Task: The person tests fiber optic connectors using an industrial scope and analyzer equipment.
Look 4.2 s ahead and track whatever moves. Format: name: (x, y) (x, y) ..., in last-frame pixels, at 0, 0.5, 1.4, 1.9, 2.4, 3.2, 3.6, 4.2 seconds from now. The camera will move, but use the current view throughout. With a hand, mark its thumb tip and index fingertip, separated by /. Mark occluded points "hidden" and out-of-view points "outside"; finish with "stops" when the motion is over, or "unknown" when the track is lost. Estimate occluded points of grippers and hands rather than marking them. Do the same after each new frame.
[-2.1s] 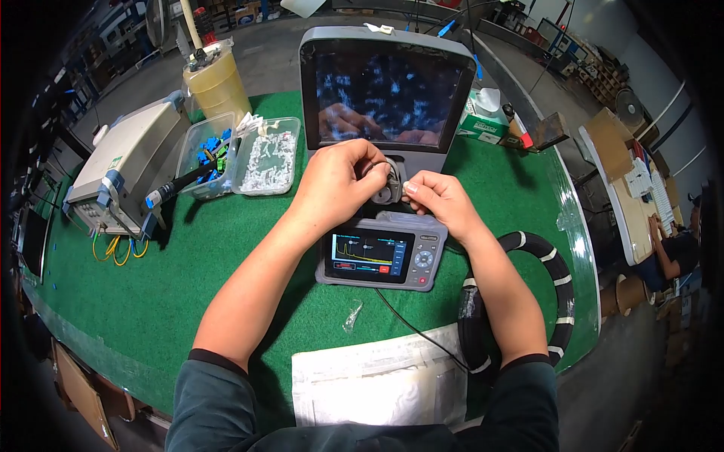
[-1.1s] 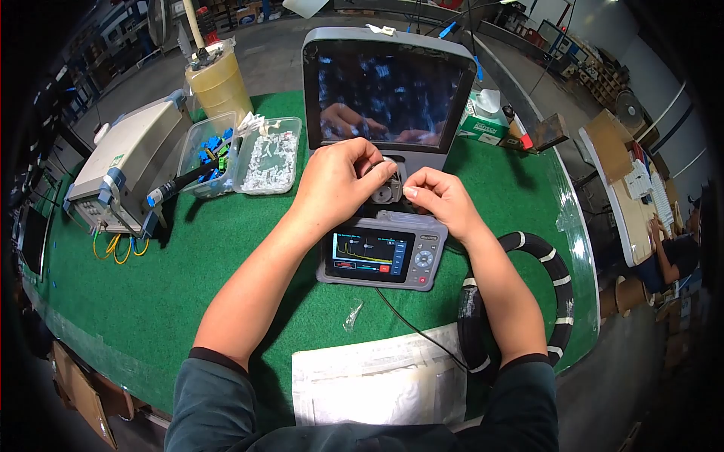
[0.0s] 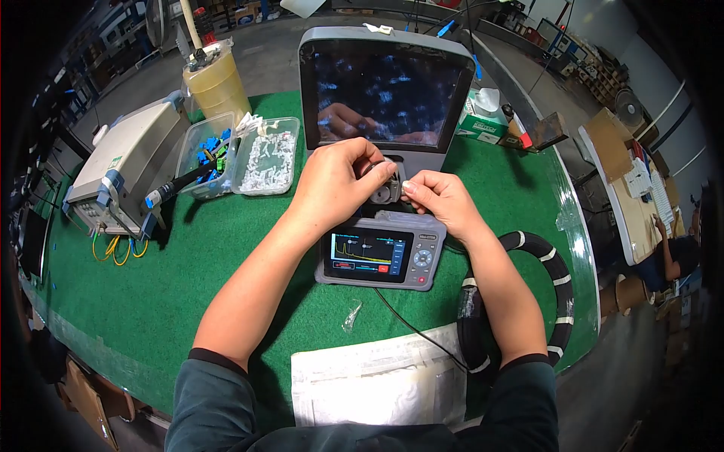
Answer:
black fiber cable with blue connector: (391, 166) (391, 166) (392, 166) (391, 166) (391, 165) (390, 163) (388, 162) (376, 161)
left hand: (386, 169)/(370, 168) (380, 166)/(379, 161) (383, 168)/(369, 170) (383, 165)/(378, 163) (382, 167)/(370, 168) (385, 168)/(367, 171) (380, 156)/(370, 159) (335, 222)/(336, 189)
right hand: (405, 184)/(403, 197) (402, 195)/(402, 188) (404, 185)/(402, 196) (403, 190)/(402, 192) (404, 185)/(402, 195) (404, 186)/(403, 197) (411, 178)/(408, 189) (434, 230)/(433, 208)

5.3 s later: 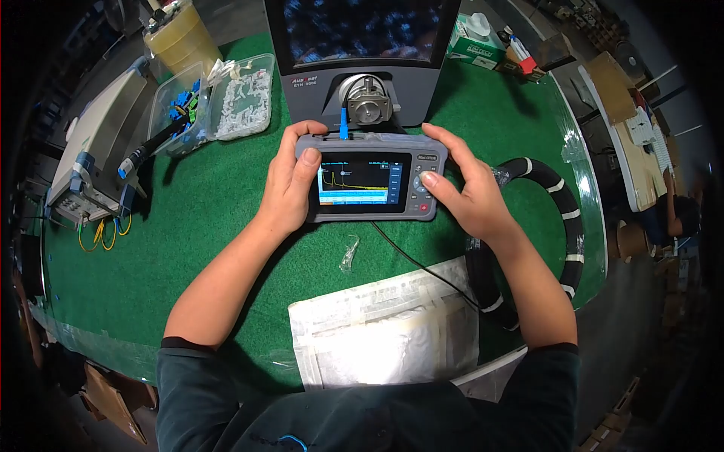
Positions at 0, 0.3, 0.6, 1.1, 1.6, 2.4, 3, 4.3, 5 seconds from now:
right hand: (426, 178)/(427, 131) (428, 179)/(425, 132) (437, 181)/(426, 132) (429, 179)/(427, 130) (426, 179)/(429, 128) (420, 168)/(423, 134) (440, 188)/(429, 129) stops

